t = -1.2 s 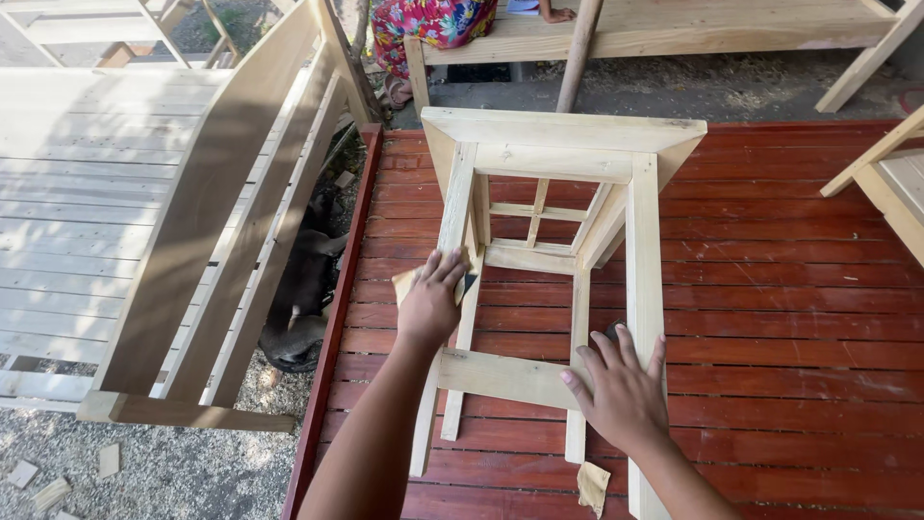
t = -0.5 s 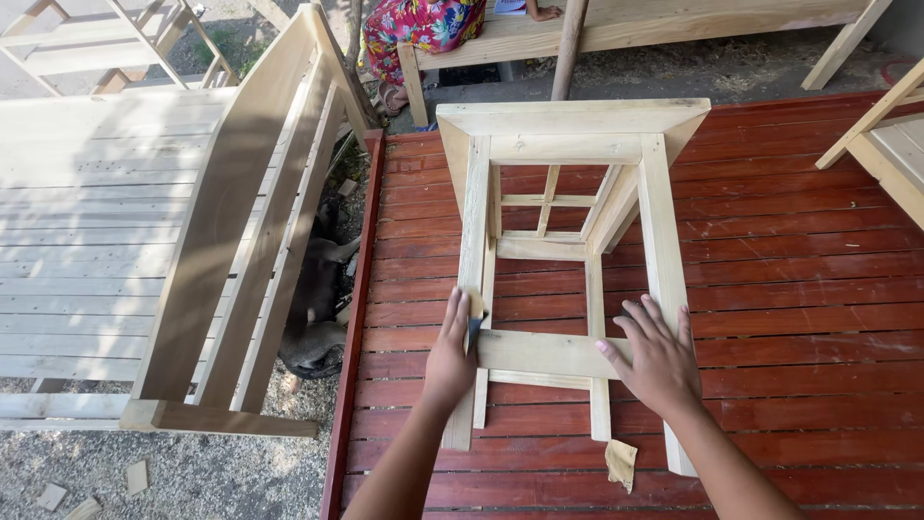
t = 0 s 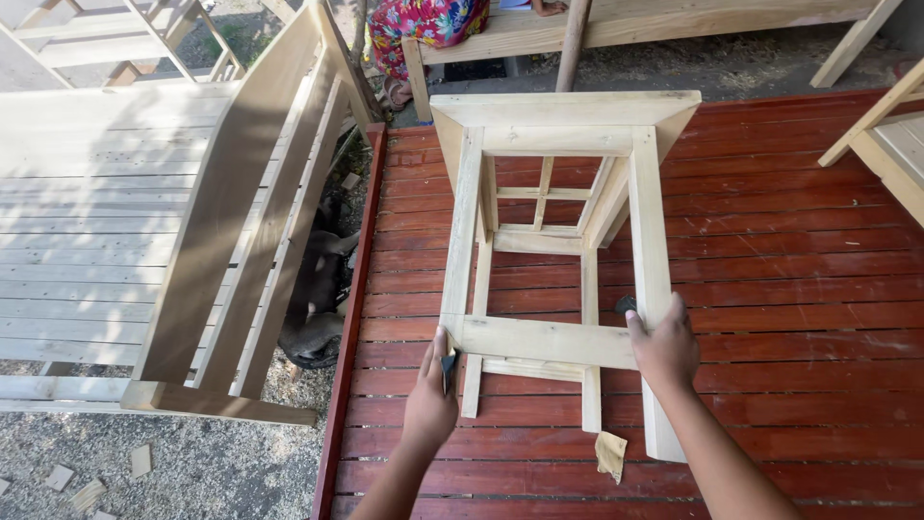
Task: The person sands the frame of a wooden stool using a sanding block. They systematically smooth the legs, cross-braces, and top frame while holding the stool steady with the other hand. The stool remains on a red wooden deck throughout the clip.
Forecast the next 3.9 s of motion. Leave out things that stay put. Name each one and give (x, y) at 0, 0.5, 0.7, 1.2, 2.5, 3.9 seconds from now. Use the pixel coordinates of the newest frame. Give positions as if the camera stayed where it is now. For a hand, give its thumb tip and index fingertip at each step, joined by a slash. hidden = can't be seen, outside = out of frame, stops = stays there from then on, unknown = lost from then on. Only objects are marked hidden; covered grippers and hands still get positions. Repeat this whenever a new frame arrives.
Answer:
unfinished wooden stool: (549, 253) (566, 258) (591, 262) (559, 263) (400, 319) (420, 240)
sanding block with sandpaper: (449, 365) (465, 377) (482, 363) (443, 417) (301, 364) (294, 203)
left hand: (451, 368)/(437, 324) (482, 383)/(444, 340) (496, 370)/(459, 319) (457, 412)/(422, 369) (306, 356)/(308, 364) (323, 180)/(306, 176)
right hand: (627, 308)/(678, 286) (642, 307)/(641, 331) (673, 289)/(670, 319) (610, 291)/(629, 299) (368, 380)/(385, 368) (410, 202)/(417, 171)

